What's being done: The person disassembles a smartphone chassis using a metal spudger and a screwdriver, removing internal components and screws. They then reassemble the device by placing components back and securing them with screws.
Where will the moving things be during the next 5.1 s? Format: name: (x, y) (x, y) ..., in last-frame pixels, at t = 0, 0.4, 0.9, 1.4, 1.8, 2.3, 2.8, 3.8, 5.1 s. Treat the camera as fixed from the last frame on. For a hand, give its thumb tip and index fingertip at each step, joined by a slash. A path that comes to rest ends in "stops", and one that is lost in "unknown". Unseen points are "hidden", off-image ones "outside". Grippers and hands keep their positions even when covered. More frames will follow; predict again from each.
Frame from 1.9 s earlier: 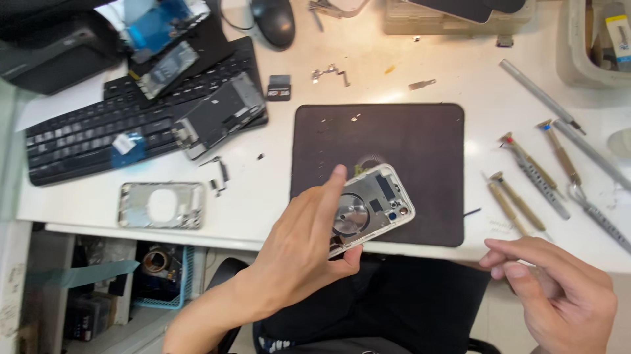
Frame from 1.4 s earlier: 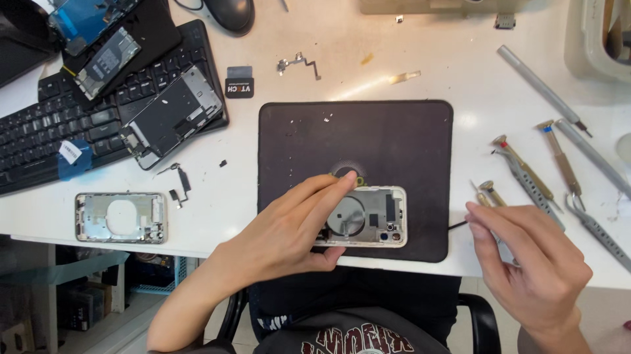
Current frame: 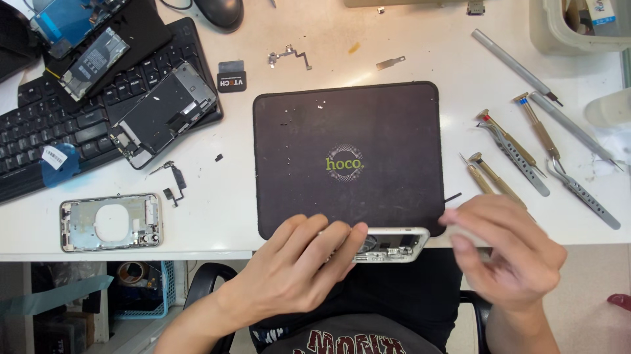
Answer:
white phone chassis with charging coil: (373, 245) (371, 265) (357, 249) (362, 252) (374, 270) (373, 244) (362, 190) (375, 182) (342, 200)
black flex cable with metal bracket: (175, 180) (175, 180) (175, 180) (175, 180) (175, 180) (175, 180) (175, 180) (168, 166) (386, 242)
left hand: (349, 250)/(357, 223) (350, 274)/(372, 251) (344, 302)/(354, 224) (351, 307)/(355, 215) (359, 311)/(365, 231) (351, 277)/(356, 212) (322, 223)/(306, 173) (173, 151)/(166, 148) (357, 259)/(371, 241)
right hand: (451, 226)/(457, 209) (424, 255)/(428, 238) (407, 211)/(390, 201) (398, 323)/(395, 208) (388, 304)/(417, 233) (391, 283)/(428, 214) (397, 219)/(405, 152) (410, 218)/(418, 148) (389, 253)/(390, 233)

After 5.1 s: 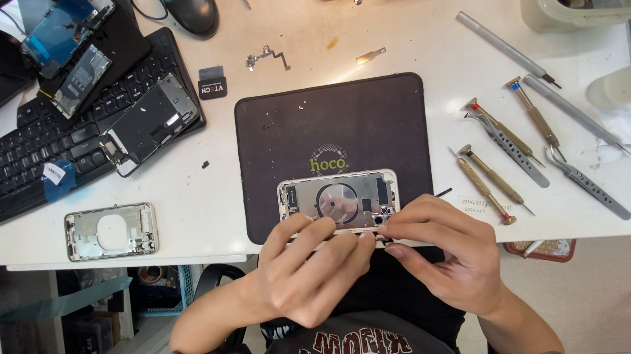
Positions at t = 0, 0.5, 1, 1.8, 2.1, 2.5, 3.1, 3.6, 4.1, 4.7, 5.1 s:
black flex cable with metal bracket: (380, 236) (373, 263) (383, 219) (370, 174) (373, 178) (376, 180) (374, 178) (377, 176) (376, 175) (375, 177) (370, 176)
left hand: (354, 253)/(365, 236) (354, 270)/(372, 264) (377, 231)/(374, 216) (359, 177)/(359, 160) (355, 181)/(362, 168) (351, 176)/(361, 165) (363, 175)/(359, 164) (356, 172)/(363, 157) (364, 164)/(359, 155) (350, 170)/(355, 159) (342, 174)/(350, 164)
right hand: (388, 247)/(387, 227) (390, 267)/(393, 248) (393, 222)/(391, 209) (381, 171)/(382, 158) (396, 174)/(396, 161) (399, 176)/(395, 165) (394, 177)/(393, 164) (394, 176)/(393, 164) (392, 175)/(391, 163) (377, 166)/(377, 155) (377, 163)/(373, 151)

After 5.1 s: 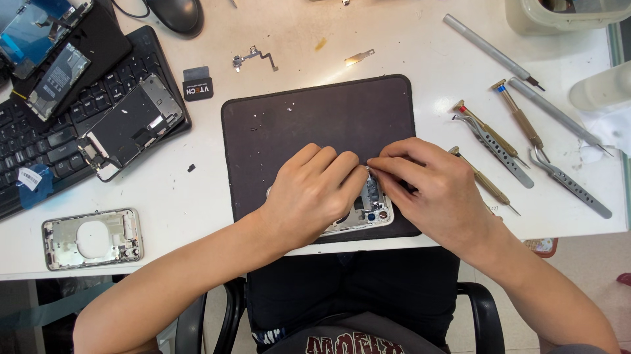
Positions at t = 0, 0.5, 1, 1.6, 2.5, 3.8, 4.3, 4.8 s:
left hand: (341, 184)/(349, 174) (341, 183)/(350, 173) (360, 177)/(356, 169) (364, 176)/(354, 172) (344, 181)/(348, 176) (359, 179)/(353, 175) (352, 191)/(360, 170) (358, 185)/(355, 176)
right hand: (377, 172)/(373, 160) (375, 172)/(373, 163) (373, 175)/(373, 164) (378, 173)/(374, 163) (377, 169)/(372, 160) (374, 182)/(375, 171) stops

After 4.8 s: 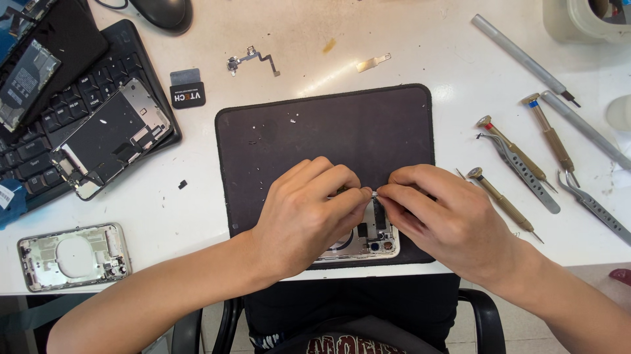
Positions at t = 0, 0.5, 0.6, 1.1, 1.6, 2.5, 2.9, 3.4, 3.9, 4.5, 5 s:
left hand: (365, 207)/(363, 199) (366, 205)/(364, 197) (364, 207)/(362, 195) (365, 198)/(358, 190) (350, 199)/(361, 186) (348, 200)/(358, 185) (349, 200)/(361, 184) (353, 198)/(361, 184) (357, 206)/(361, 190) stops
right hand: (383, 206)/(384, 191) (382, 210)/(383, 191) (381, 208)/(384, 190) (384, 201)/(389, 191) (378, 201)/(386, 190) (382, 199)/(382, 188) (380, 199)/(381, 191) (380, 204)/(383, 187) (384, 200)/(382, 188) (389, 238)/(382, 210) (385, 232)/(381, 204)

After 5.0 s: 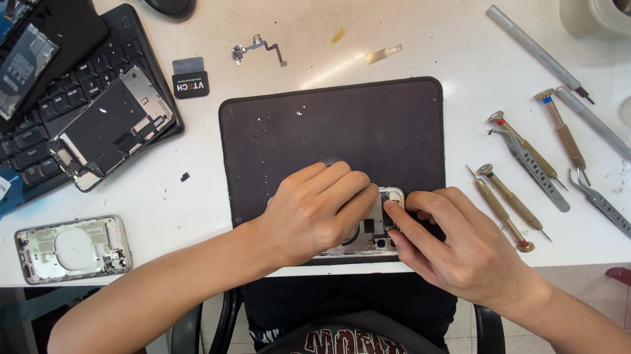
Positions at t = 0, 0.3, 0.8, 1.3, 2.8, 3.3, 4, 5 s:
white phone chassis with charging coil: (338, 223) (338, 223) (338, 223) (338, 223) (338, 223) (338, 223) (342, 257) (378, 220)
black flex cable with metal bracket: (385, 205) (383, 205) (385, 210) (385, 213) (390, 208) (393, 218) (398, 292) (398, 292)
brass screwdriver with dark cap: (513, 201) (513, 201) (513, 201) (513, 201) (513, 201) (509, 215) (504, 233) (434, 187)
left hand: (364, 207)/(368, 191) (364, 203)/(365, 193) (362, 206)/(364, 194) (365, 205)/(363, 197) (364, 202)/(354, 197) (364, 205)/(354, 197) (337, 323)/(336, 252) (236, 267)/(225, 255)
right hand: (395, 232)/(392, 204) (391, 233)/(387, 206) (401, 206)/(400, 191) (388, 207)/(391, 191) (393, 210)/(393, 190) (396, 203)/(397, 194) (514, 272)/(522, 264) (424, 213)/(422, 201)

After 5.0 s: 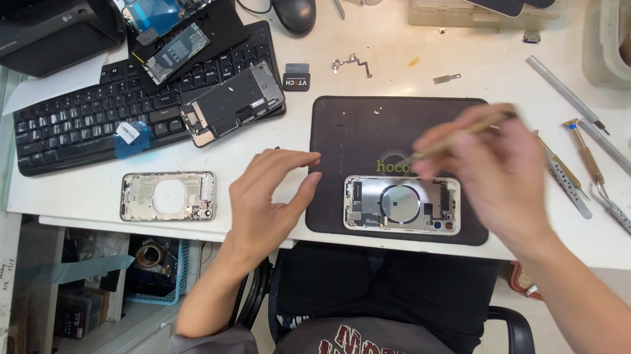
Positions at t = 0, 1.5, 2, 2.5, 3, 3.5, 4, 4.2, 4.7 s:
white phone chassis with charging coil: (401, 205) (401, 205) (401, 205) (401, 205) (393, 201) (370, 202) stops
brass screwdriver with dark cap: (461, 136) (392, 134) (391, 135) (388, 137) (454, 180) (443, 215) (443, 207) (437, 199) (435, 196)
left hand: (314, 172)/(313, 155) (343, 158)/(337, 151) (344, 160)/(340, 154) (345, 164)/(341, 155) (375, 211)/(368, 152) (407, 222)/(409, 163) (415, 215)/(416, 159) stops
right hand: (461, 136)/(460, 128) (373, 144)/(389, 95) (371, 145)/(387, 98) (369, 147)/(382, 99) (454, 179)/(494, 161) (443, 218)/(454, 217) (440, 209)/(450, 212) (440, 207)/(447, 208) (437, 206)/(443, 203)

